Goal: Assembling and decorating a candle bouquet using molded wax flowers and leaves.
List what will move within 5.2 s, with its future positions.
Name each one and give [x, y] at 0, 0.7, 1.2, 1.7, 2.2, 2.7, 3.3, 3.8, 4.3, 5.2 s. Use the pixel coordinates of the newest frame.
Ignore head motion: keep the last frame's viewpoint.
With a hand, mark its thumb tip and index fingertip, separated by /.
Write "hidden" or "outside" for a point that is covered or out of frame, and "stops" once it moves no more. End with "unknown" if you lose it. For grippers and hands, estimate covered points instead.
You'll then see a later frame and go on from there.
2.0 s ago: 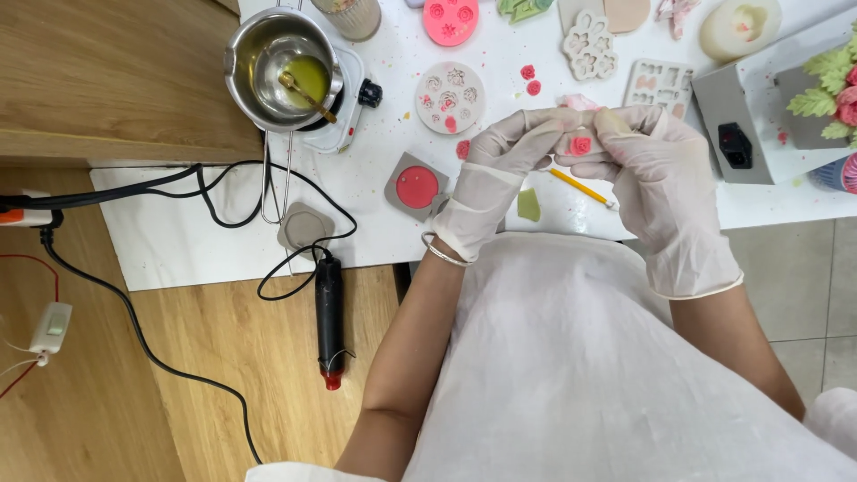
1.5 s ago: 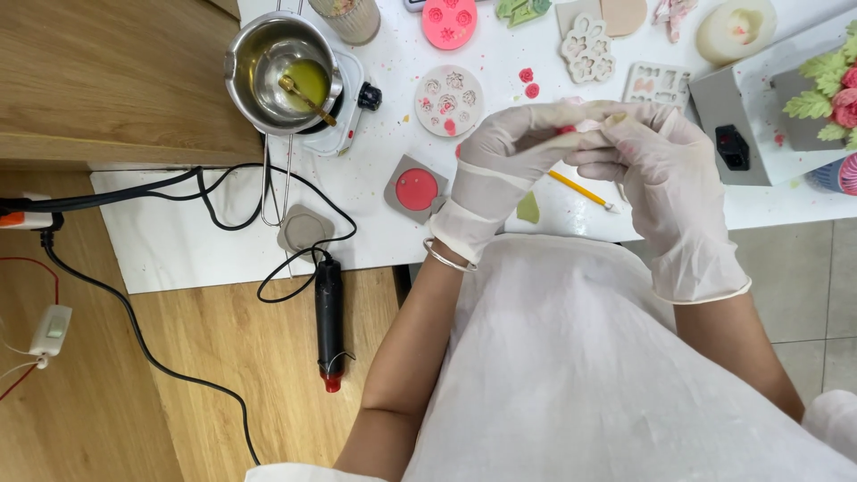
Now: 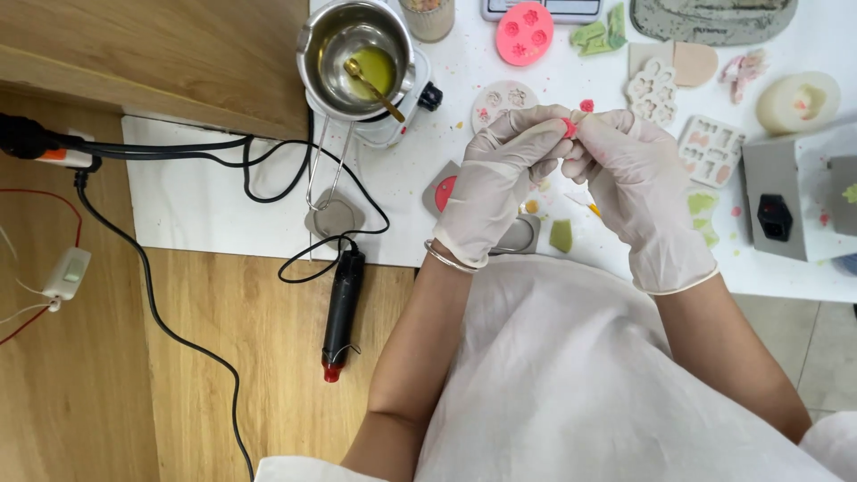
small red wax rose: [568, 129] outside outside outside outside outside outside outside [636, 107] outside
left hand: [549, 130]/[559, 116] outside outside outside outside outside outside outside [646, 147]/[652, 73] outside
right hand: [590, 123]/[587, 134] outside outside outside outside outside outside outside [663, 104]/[630, 92] outside

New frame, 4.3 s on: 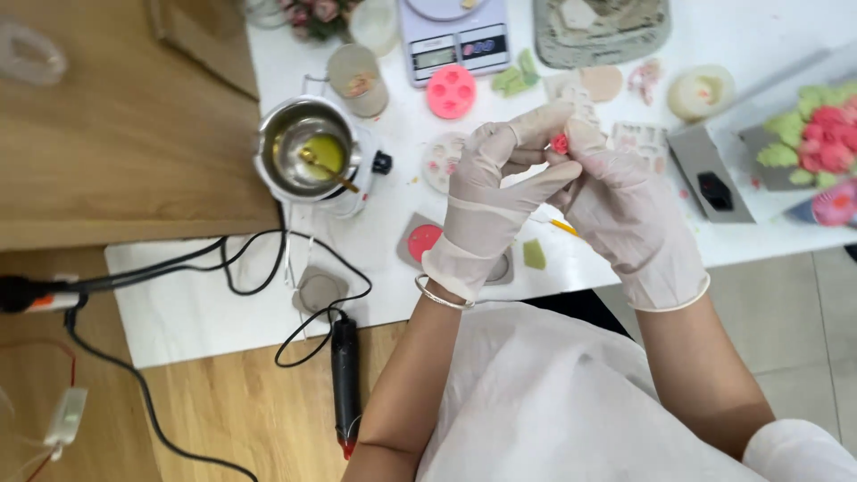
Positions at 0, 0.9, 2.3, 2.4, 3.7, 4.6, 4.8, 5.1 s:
small red wax rose: [558, 142] [840, 220] outside [853, 201] [854, 186] [851, 184] [839, 189] [839, 189]
left hand: [577, 171]/[562, 112] outside outside outside outside outside outside outside
right hand: [577, 136]/[550, 131] outside outside outside outside outside outside outside

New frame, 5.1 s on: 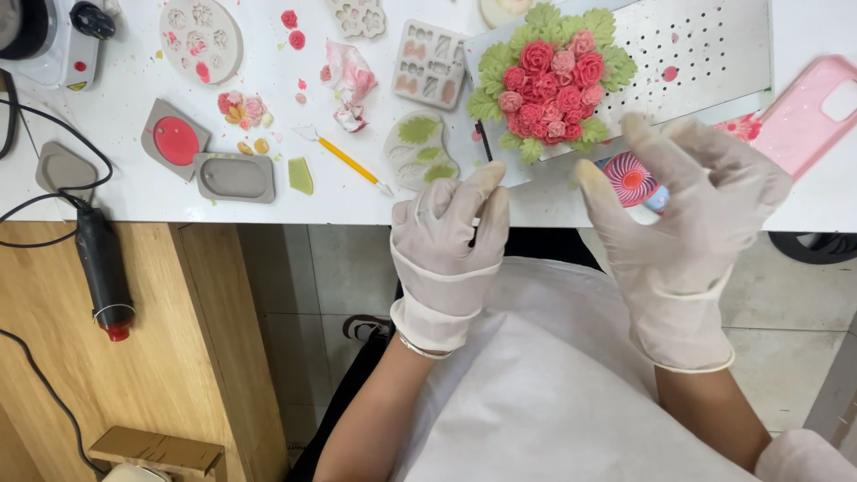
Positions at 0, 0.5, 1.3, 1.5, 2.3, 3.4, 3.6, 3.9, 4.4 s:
small red wax rose: [202, 71] [202, 71] [202, 71] [202, 71] [202, 71] [202, 71] [202, 71] [187, 61] [113, 66]
round white silicone flower mold: [200, 42] [200, 42] [200, 42] [200, 42] [200, 42] [200, 42] [192, 32] [179, 27] [89, 27]
left hand: [498, 193]/[499, 168] [430, 206]/[429, 186] [383, 68]/[407, 40] [384, 31]/[443, 31] [368, 91]/[379, 74] [167, 48]/[135, 45] [186, 44]/[142, 39] [157, 34]/[159, 36] [96, 82]/[90, 70]
right hand: [593, 171]/[649, 124] [559, 168]/[576, 144] [639, 222]/[654, 209] [599, 211]/[600, 200] [491, 238]/[493, 238] [378, 210]/[400, 215] [285, 183]/[311, 183] [201, 123]/[229, 124] [92, 89]/[79, 35]

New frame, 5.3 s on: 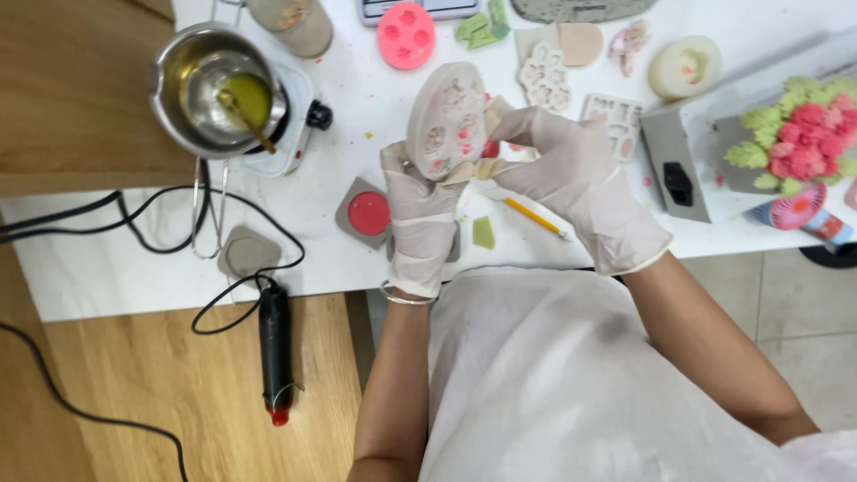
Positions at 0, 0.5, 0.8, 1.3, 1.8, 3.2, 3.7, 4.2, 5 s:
small red wax rose: [490, 149] [489, 151] [490, 155] [487, 143] [560, 131] [534, 171] [581, 174] [576, 187] [614, 231]
round white silicone flower mold: [447, 120] [446, 121] [446, 124] [424, 120] [400, 105] [390, 108] stops
left hand: [469, 166]/[426, 147] [465, 168]/[424, 146] [465, 168]/[423, 150] [441, 158]/[398, 143] [400, 124]/[377, 114] [519, 167]/[528, 160] [537, 164]/[551, 160] [569, 192]/[571, 184] [643, 257]/[652, 214]
right hand: [501, 166]/[506, 133] [489, 170]/[502, 143] [484, 174]/[495, 141] [477, 158]/[490, 139] [579, 118]/[545, 126] [559, 163]/[548, 171] [606, 168]/[591, 181] [606, 181]/[592, 190] [632, 226]/[612, 232]

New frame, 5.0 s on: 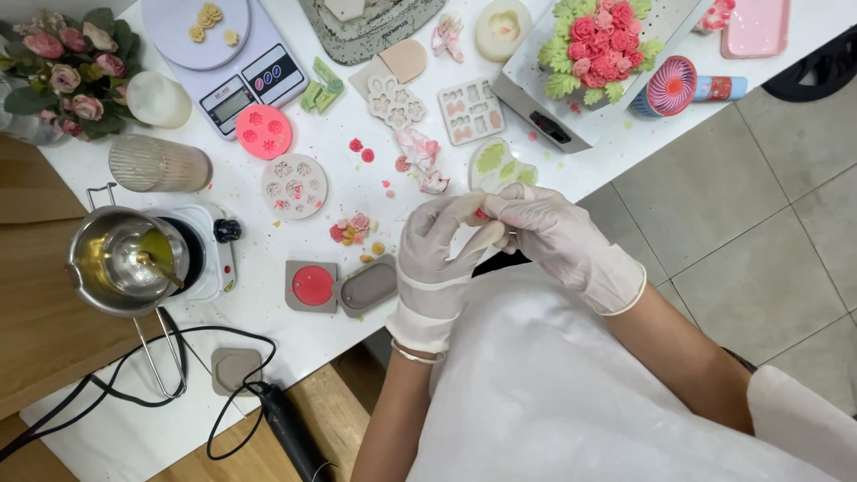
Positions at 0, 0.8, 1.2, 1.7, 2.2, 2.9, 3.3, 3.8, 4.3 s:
small red wax rose: [482, 213] [658, 96] [688, 84] [693, 76] [705, 76] [648, 108] [598, 132] [540, 152] [544, 136]
left hand: [499, 229]/[476, 195] [656, 117]/[659, 91] [698, 93]/[684, 77] [696, 100]/[715, 69] [703, 94]/[726, 70] [651, 120]/[608, 118] [597, 139]/[565, 126] [532, 158]/[513, 137] [532, 144]/[516, 125]
right hand: [494, 202]/[485, 213] [776, 105]/[736, 120] [831, 18]/[799, 44] outside/[828, 14] outside/[830, 22] [833, 13]/[822, 26] [700, 67]/[723, 18] [641, 88]/[656, 62] [649, 80]/[665, 67]

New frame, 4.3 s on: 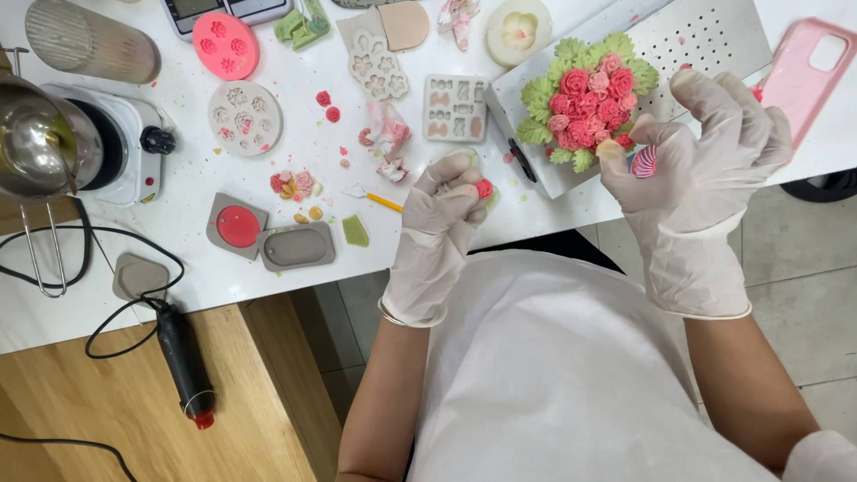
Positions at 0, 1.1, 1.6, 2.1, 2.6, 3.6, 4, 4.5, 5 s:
small red wax rose: [624, 141] [575, 147] stops
small red wax rose: [483, 189] [584, 183] [648, 191] [648, 130] [649, 135] [669, 152] [669, 152] [669, 152] [676, 150]
left hand: [465, 194]/[460, 164] [579, 187]/[562, 158] [629, 202]/[608, 170] [581, 198]/[566, 176] [586, 196]/[578, 181] outside outside [664, 199]/[630, 177] [666, 185]/[639, 172]
right hand: [625, 158]/[643, 153] [641, 194]/[672, 161] [642, 212]/[659, 178] [668, 152]/[682, 144] [673, 160]/[687, 129] outside outside [681, 177]/[715, 148] [685, 167]/[703, 153]

